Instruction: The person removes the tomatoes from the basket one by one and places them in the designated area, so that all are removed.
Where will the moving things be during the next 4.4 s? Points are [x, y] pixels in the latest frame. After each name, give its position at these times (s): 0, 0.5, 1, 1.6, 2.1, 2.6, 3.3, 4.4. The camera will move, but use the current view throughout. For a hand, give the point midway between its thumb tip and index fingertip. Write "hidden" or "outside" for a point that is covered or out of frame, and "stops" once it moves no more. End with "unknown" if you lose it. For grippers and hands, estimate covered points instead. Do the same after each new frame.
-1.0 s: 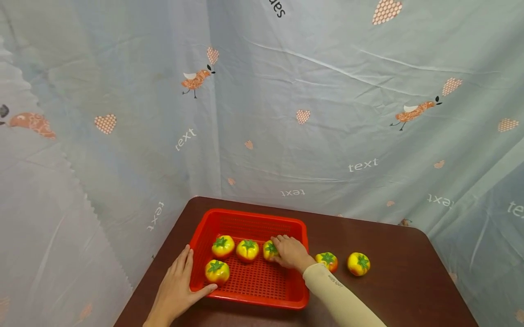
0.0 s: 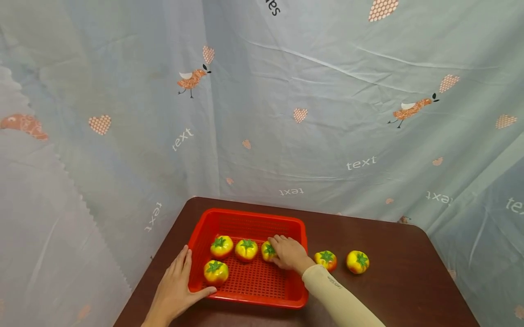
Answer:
yellow-red tomato: [272, 251] [270, 247] [275, 241] [283, 235] [291, 231] [305, 228] [333, 221] [374, 239]
right hand: [258, 248] [257, 243] [262, 237] [270, 231] [278, 228] [292, 224] [319, 219] [360, 236]

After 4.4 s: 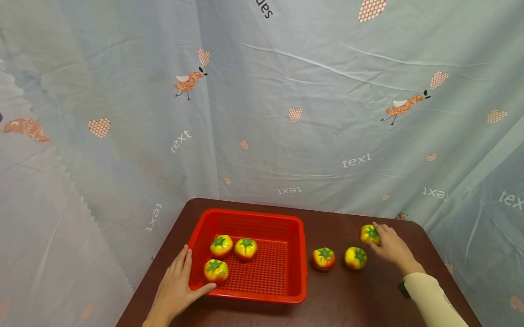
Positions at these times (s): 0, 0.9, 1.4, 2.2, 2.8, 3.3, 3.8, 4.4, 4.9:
yellow-red tomato: [371, 235] [384, 252] [385, 261] stops
right hand: [358, 232] [372, 248] [371, 256] [372, 257] [371, 255] [360, 236] [337, 212] [313, 206] [296, 203]

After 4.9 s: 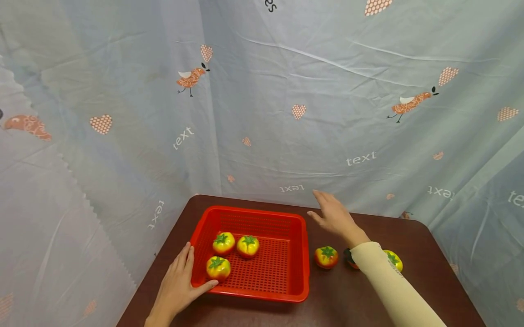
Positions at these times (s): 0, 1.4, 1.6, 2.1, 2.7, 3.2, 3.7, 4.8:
yellow-red tomato: [247, 247] [247, 247] [247, 247] [247, 246] [247, 245] [248, 246] [246, 246] [271, 226]
right hand: [299, 202] [241, 225] [237, 229] [232, 237] [228, 242] [233, 245] [232, 246] [254, 224]

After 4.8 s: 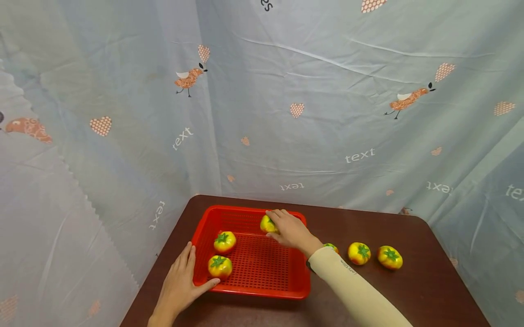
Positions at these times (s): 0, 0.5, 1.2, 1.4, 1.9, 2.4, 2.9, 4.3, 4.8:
yellow-red tomato: [271, 224] [296, 220] [317, 232] [323, 240] [333, 265] [333, 279] [335, 282] stops
right hand: [255, 223] [279, 218] [300, 230] [306, 238] [315, 262] [315, 275] [318, 278] stops

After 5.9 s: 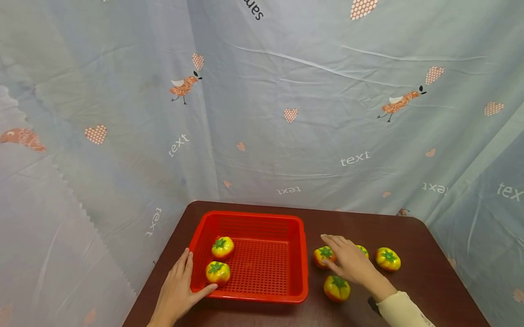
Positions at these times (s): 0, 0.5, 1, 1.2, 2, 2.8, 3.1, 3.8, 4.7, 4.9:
right hand: [310, 247] [287, 235] [269, 235] [259, 236] [227, 250] [207, 261] [207, 265] [204, 271] stops

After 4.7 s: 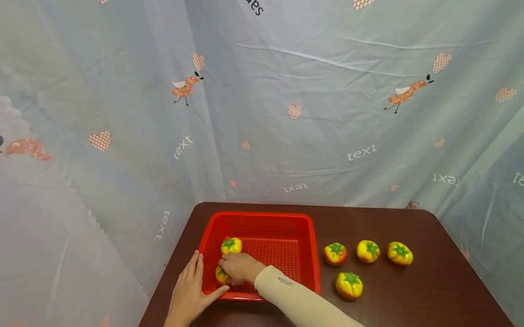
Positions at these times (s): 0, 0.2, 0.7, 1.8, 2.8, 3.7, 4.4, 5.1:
yellow-red tomato: [227, 273] [227, 272] [233, 260] [270, 238] [333, 235] [378, 260] [380, 283] [379, 284]
right hand: [213, 273] [214, 272] [218, 260] [255, 237] [317, 234] [361, 257] [362, 281] [359, 283]

